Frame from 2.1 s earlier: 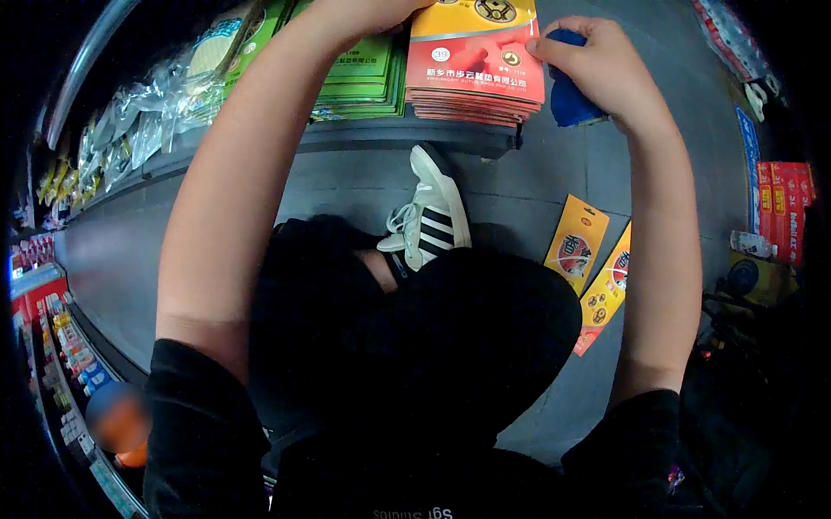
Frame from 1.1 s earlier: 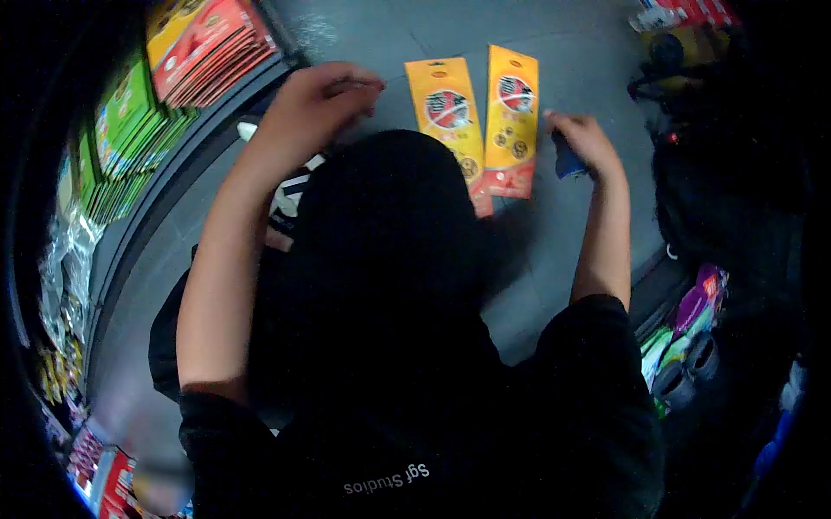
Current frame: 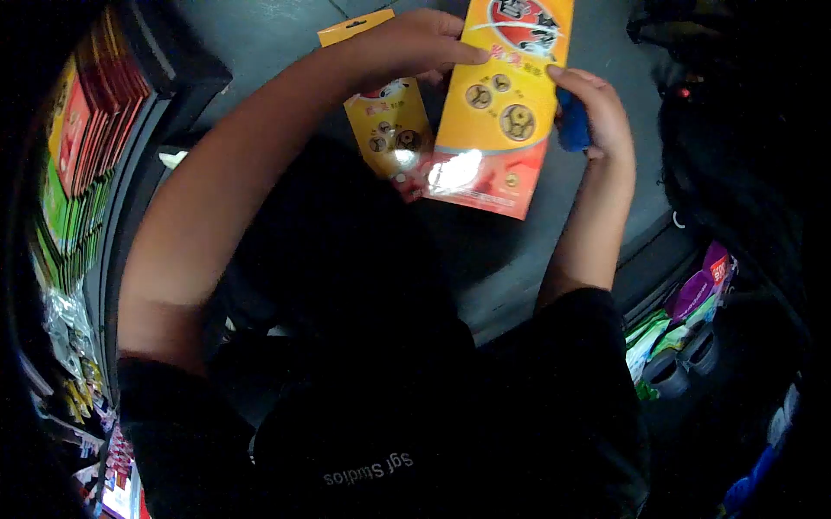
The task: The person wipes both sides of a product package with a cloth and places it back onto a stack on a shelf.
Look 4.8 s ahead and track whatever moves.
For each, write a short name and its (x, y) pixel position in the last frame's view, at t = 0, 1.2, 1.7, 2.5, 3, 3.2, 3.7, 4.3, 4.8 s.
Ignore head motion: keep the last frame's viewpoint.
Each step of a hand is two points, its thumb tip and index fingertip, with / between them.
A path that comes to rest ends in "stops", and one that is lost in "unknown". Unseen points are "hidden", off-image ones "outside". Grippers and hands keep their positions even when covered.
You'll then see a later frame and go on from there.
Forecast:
blue cloth: (573, 123) (100, 392) (216, 378) (197, 383) (276, 357) (276, 393) (248, 387) (276, 394) (238, 391)
yellow and red insole package: (500, 97) (159, 341) (149, 309) (154, 334) (145, 347) (141, 351) (143, 351) (143, 348) (147, 356)
left hand: (486, 64)/(473, 62) (133, 361)/(120, 348) (122, 362)/(117, 277) (115, 370)/(94, 308) (117, 382)/(83, 331) (117, 398)/(82, 321) (123, 394)/(80, 334) (121, 395)/(81, 330) (119, 403)/(83, 326)
right hand: (553, 69)/(543, 77) (115, 389)/(58, 398) (254, 383)/(217, 397) (212, 377)/(160, 375) (303, 358)/(248, 366) (295, 387)/(238, 385) (272, 380)/(219, 394) (309, 400)/(259, 407) (258, 379)/(188, 384)

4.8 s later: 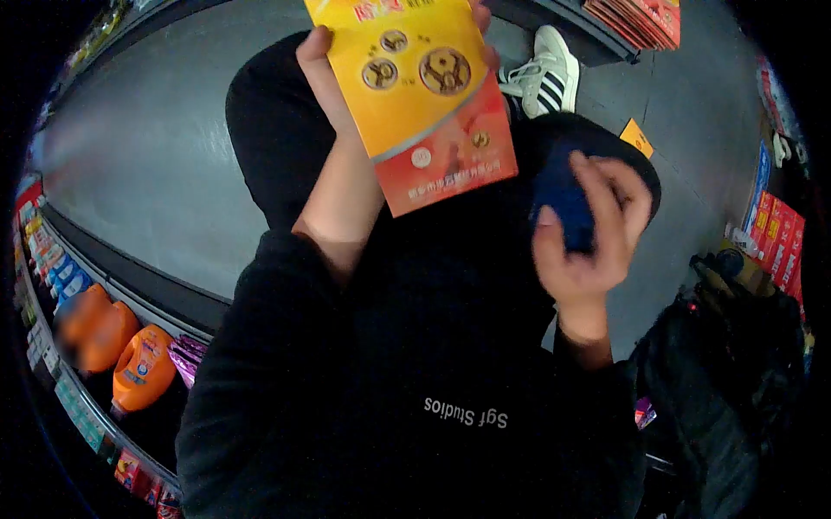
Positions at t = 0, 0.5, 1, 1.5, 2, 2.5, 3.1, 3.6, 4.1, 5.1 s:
blue cloth: (564, 201) (427, 229) (435, 229) (422, 263) (571, 219) (575, 185) (563, 182) (586, 164) (551, 201) (566, 191)
yellow and red insole package: (410, 62) (422, 53) (427, 51) (428, 53) (424, 55) (442, 63) (486, 75) (519, 122) (510, 117) (510, 135)
left hand: (318, 4)/outside (345, 9)/outside (332, 13)/outside (331, 22)/outside (328, 27)/outside (378, 30)/(418, 23) (456, 57)/(461, 40) (509, 128)/(500, 76) (502, 120)/(493, 72) (492, 153)/(491, 104)
right hand: (550, 211)/(575, 157) (429, 249)/(420, 197) (437, 243)/(430, 194) (431, 280)/(410, 238) (627, 211)/(581, 146) (572, 195)/(595, 147) (546, 181)/(590, 136) (587, 136)/(591, 131) (536, 184)/(550, 167) (549, 173)/(577, 169)

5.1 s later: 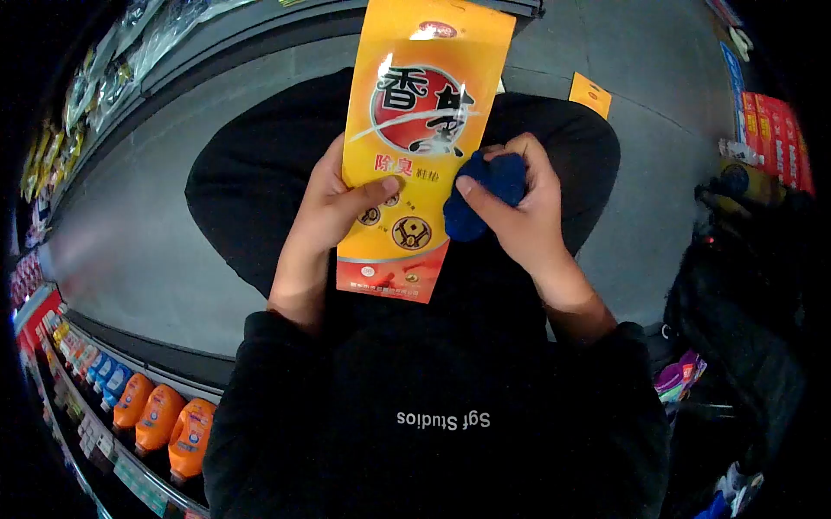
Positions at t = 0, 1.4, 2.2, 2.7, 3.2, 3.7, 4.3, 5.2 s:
blue cloth: (484, 192) (620, 82) (554, 112) (522, 104) (612, 111) (574, 91) (468, 74) (376, 149)
yellow and red insole package: (413, 158) (438, 175) (427, 186) (392, 197) (407, 185) (388, 151) (388, 131) (411, 164)
left hand: (398, 184)/(387, 134) (401, 229)/(398, 175) (394, 243)/(396, 189) (392, 107)/(396, 77) (401, 100)/(391, 65) (400, 97)/(369, 35) (415, 113)/(392, 63) (399, 124)/(395, 85)
right hand: (460, 181)/(490, 165) (604, 44)/(604, 50) (511, 83)/(526, 80) (477, 86)/(494, 67) (609, 78)/(611, 62) (558, 95)/(564, 30) (463, 85)/(443, 4) (392, 128)/(356, 54)

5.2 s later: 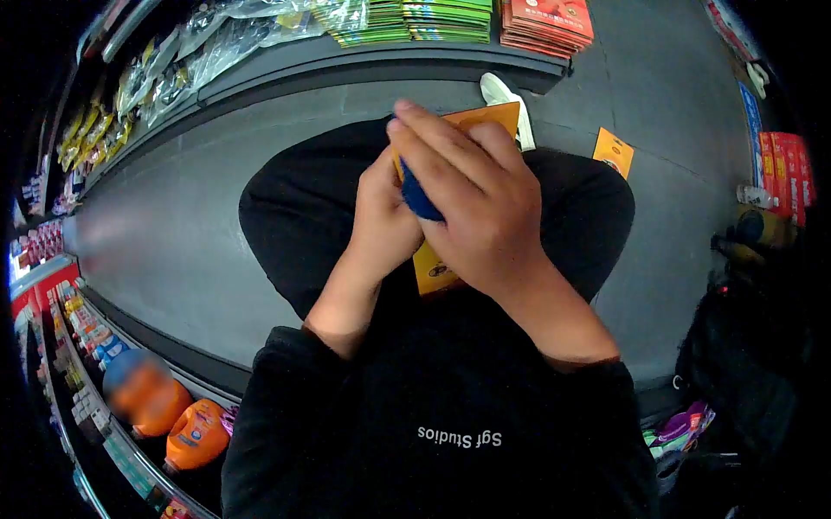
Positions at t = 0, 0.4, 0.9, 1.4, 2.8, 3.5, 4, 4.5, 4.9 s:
blue cloth: (419, 195) (429, 209) (510, 187) (549, 178) (532, 99) (554, 141) (507, 159) (572, 151) (514, 228)
yellow and red insole package: (445, 208) (444, 240) (443, 218) (451, 223) (473, 227) (456, 217) (451, 216) (445, 208) (452, 219)
left hand: (438, 173)/(437, 141) (444, 189)/(442, 161) (457, 177)/(453, 156) (455, 182)/(451, 162) (434, 176)/(487, 165) (444, 179)/(446, 142) (444, 180)/(445, 142) (435, 169)/(433, 133) (436, 173)/(438, 142)
right hand: (433, 177)/(411, 119) (457, 190)/(409, 141) (500, 192)/(483, 136) (544, 175)/(558, 135) (505, 87)/(519, 56) (552, 154)/(577, 138) (499, 178)/(496, 145) (559, 139)/(569, 117) (505, 224)/(506, 207)

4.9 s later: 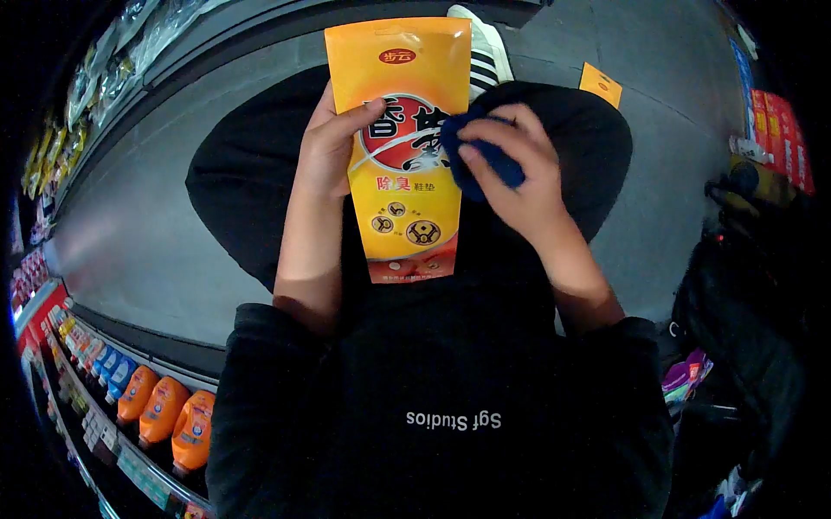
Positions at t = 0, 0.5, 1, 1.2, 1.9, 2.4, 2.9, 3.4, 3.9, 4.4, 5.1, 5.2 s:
blue cloth: (478, 153) (481, 141) (413, 24) (399, 50) (382, 97) (394, 110) (431, 67) (408, 282) (449, 192) (394, 186) (367, 125) (368, 204)
yellow and red insole package: (403, 151) (394, 145) (406, 153) (405, 159) (399, 157) (398, 160) (424, 158) (343, 102) (364, 113) (331, 119) (351, 127) (342, 122)
left hand: (376, 98)/(378, 66) (383, 102)/(374, 66) (414, 133)/(396, 64) (412, 133)/(391, 65) (403, 132)/(380, 66) (402, 137)/(381, 70) (381, 131)/(423, 141) (265, 73)/(304, 61) (315, 66)/(344, 58) (259, 102)/(362, 53) (281, 118)/(342, 78) (280, 109)/(365, 68)
right hand: (466, 150)/(465, 128) (465, 145)/(471, 125) (409, 19)/outside (398, 52)/(383, 28) (392, 123)/(364, 92) (395, 144)/(368, 109) (418, 85)/(405, 47) (413, 297)/(390, 283) (400, 209)/(406, 142) (378, 203)/(360, 135) (381, 152)/(345, 114) (390, 229)/(349, 198)

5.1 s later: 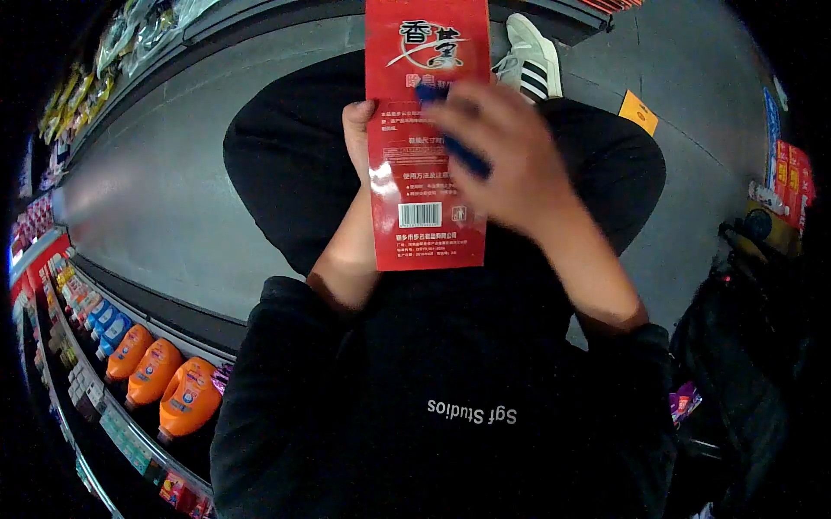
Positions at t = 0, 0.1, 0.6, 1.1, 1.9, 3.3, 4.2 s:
blue cloth: (451, 127) (435, 204) (493, 42) (436, 305) (655, 202) outside (628, 184)
yellow and red insole package: (426, 123) (420, 117) (460, 141) (431, 118) (616, 78) outside hidden
yellow and red insole package: (639, 113) (639, 113) (639, 113) (639, 113) (639, 113) (639, 113) (613, 156)
left hand: (356, 99)/(423, 71) (360, 91)/(448, 66) (401, 90)/(489, 82) (365, 64)/(465, 56) (568, 98)/(523, 34) outside (617, 127)/(609, 132)
right hand: (457, 155)/(434, 112) (449, 231)/(420, 196) (486, 43)/outside (440, 321)/(419, 298) (626, 179)/(621, 168) outside (636, 163)/(635, 165)

